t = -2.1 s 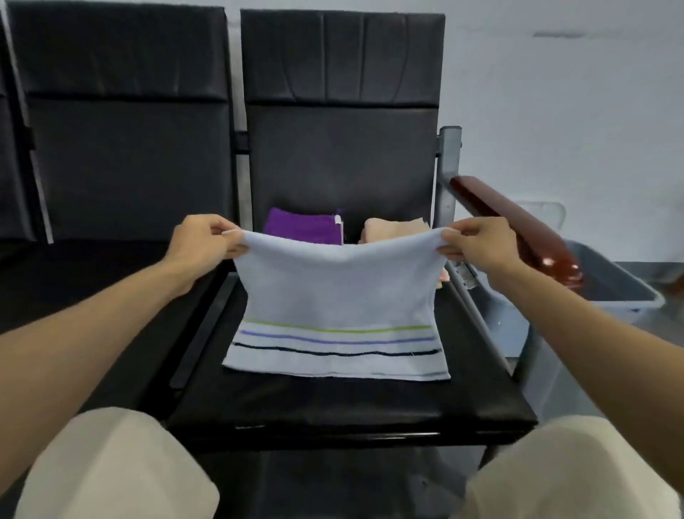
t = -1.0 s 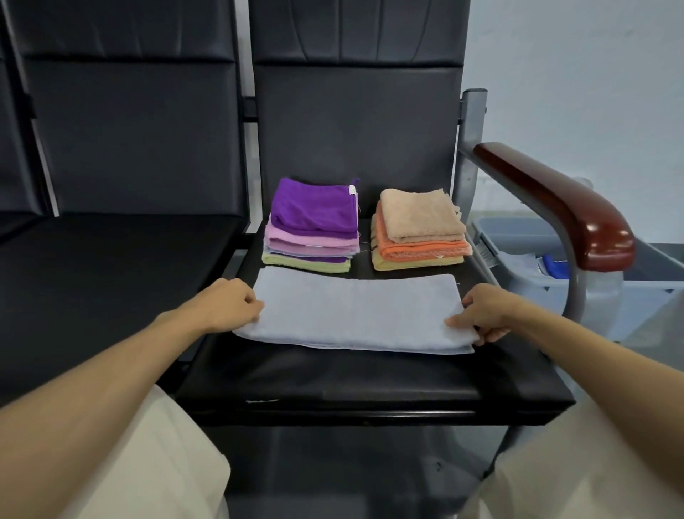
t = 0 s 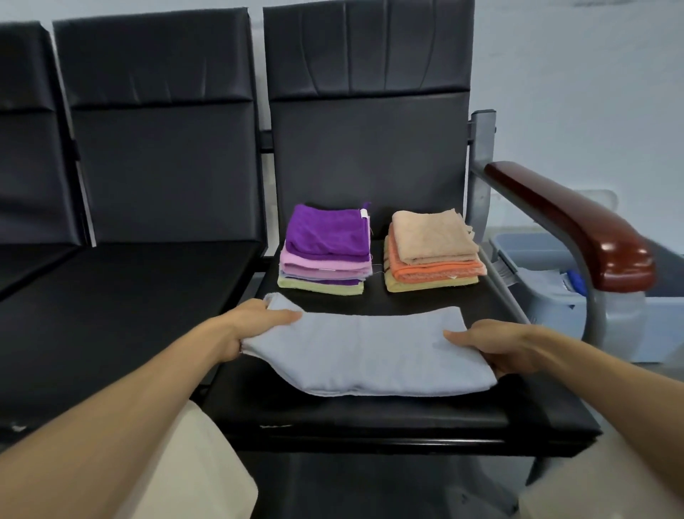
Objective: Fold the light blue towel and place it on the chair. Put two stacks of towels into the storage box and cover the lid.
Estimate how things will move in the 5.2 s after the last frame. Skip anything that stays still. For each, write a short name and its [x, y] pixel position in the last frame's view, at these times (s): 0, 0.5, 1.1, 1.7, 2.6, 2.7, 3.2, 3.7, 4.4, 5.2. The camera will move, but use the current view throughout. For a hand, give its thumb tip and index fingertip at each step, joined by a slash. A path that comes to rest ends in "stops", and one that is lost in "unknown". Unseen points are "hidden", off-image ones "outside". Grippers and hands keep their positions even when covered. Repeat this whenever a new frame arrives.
light blue towel: [374, 351] [429, 354] [428, 349] [401, 321] [431, 228] [435, 222] [430, 231] [437, 220] stops
purple and pink towel stack: [326, 248] [326, 248] [326, 248] [326, 248] [326, 248] [326, 248] [326, 248] [326, 248] [324, 244] [332, 191]
left hand: [300, 320]/[290, 323] [420, 310]/[423, 319] [412, 333]/[425, 336] [368, 329]/[368, 310] [400, 223]/[402, 215] [407, 215]/[408, 210] [405, 233]/[393, 227] [355, 225]/[356, 214] [290, 199]/[290, 198] [318, 136]/[308, 146]
right hand: [442, 335]/[448, 354] [461, 321]/[449, 333] [453, 301]/[451, 336] [413, 271]/[409, 283] [462, 209]/[457, 203] [465, 204]/[463, 198] [463, 226]/[463, 223] [442, 230]/[434, 222] [355, 197]/[357, 202] [376, 119]/[382, 131]

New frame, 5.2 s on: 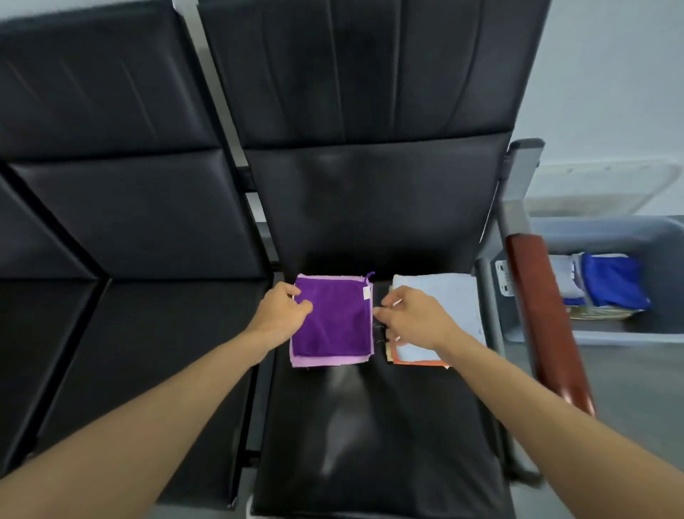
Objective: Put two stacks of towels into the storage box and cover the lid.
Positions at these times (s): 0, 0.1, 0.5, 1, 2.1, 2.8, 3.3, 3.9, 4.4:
purple and pink towel stack: [331, 319] [332, 317] [328, 314] [336, 323] [404, 316] outside outside [672, 213] [574, 262]
left hand: [311, 302]/[301, 291] [308, 303]/[296, 294] [299, 303]/[287, 296] [318, 299]/[302, 312] [376, 290]/[359, 296] outside outside [660, 195]/[631, 200] [560, 254]/[547, 257]
right hand: [373, 306]/[381, 306] [374, 300]/[382, 298] [361, 300]/[372, 301] [341, 293]/[363, 309] [439, 296]/[429, 288] outside outside outside [591, 256]/[588, 252]

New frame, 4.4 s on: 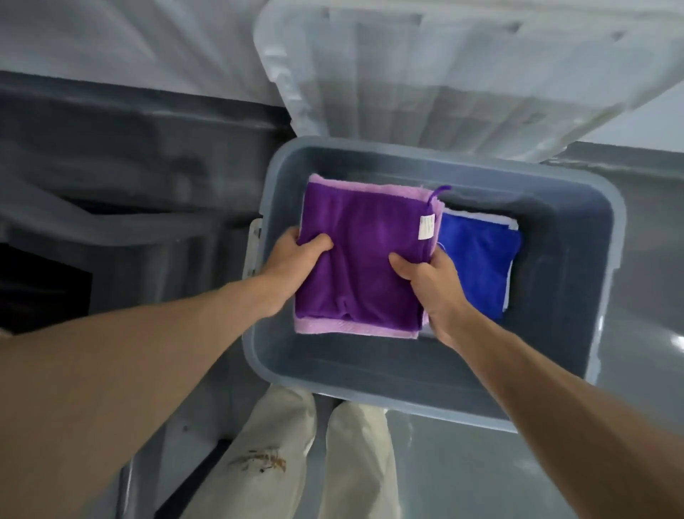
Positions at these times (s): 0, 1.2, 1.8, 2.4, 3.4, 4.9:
purple and pink towel stack: [366, 257] [369, 239] stops
beige and orange towel stack: [290, 280] [290, 280] [290, 280] [290, 280] outside hidden
left hand: [333, 240]/[324, 235] [218, 281]/[241, 282] unknown
right hand: [388, 258]/[396, 243] [340, 318]/[373, 276] unknown

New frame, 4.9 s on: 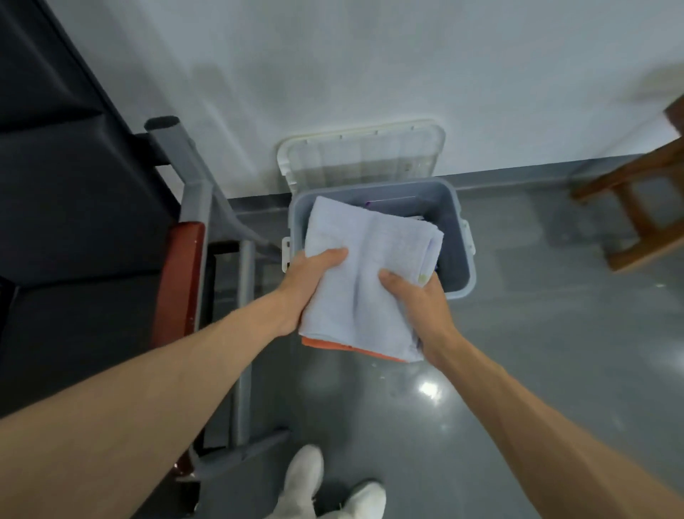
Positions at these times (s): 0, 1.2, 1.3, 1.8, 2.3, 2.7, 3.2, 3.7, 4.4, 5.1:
light blue towel: [366, 278] [406, 215] [407, 223] [405, 240] [407, 223] [408, 226] [408, 226] [408, 226] hidden hidden
beige and orange towel stack: [347, 347] hidden hidden [399, 252] [408, 223] [387, 187] [387, 187] [387, 187] hidden hidden
white storage box lid: [361, 155] [361, 155] [361, 155] [361, 155] [361, 155] [361, 156] [361, 170] [364, 192] [375, 205] [387, 241]
left hand: [347, 253]/[347, 252] [395, 195]/[391, 194] [397, 202]/[394, 202] [395, 225]/[393, 231] [377, 190]/[375, 192] [340, 125]/[332, 120] [338, 141]/[333, 140] [339, 172]/[334, 169] [353, 224]/[346, 214] [357, 304]/[355, 296]
right hand: [379, 273]/[391, 256] [411, 204]/[418, 204] [415, 210]/[422, 211] [409, 230]/[426, 232] [420, 207]/[428, 200] [379, 131]/[374, 123] [375, 144]/[372, 137] [377, 171]/[371, 168] [397, 219]/[392, 208] [412, 307]/[402, 295]

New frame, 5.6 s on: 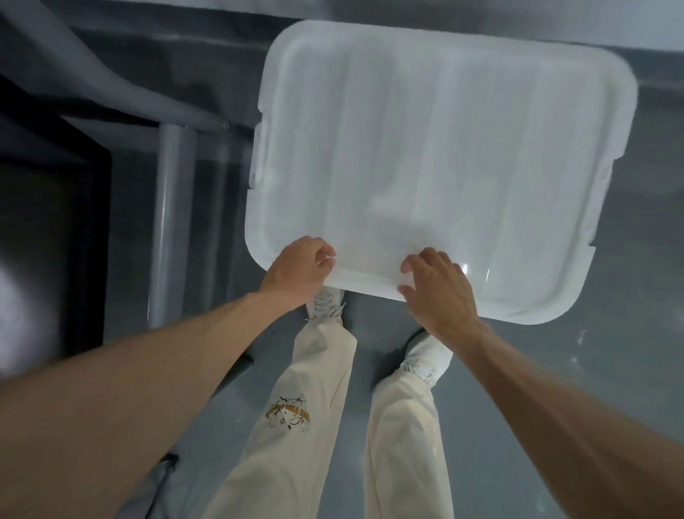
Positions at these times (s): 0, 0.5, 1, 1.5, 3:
white storage box lid: [436, 171] [454, 192] [454, 201] [455, 203] [382, 190]
left hand: [329, 256]/[333, 253] [260, 182]/[256, 176] [278, 165]/[245, 165] [269, 164]/[254, 171] [466, 267]/[494, 193]
right hand: [405, 280]/[405, 264] [320, 183]/[312, 148] [334, 186]/[308, 139] [331, 190]/[308, 141] [565, 211]/[607, 223]

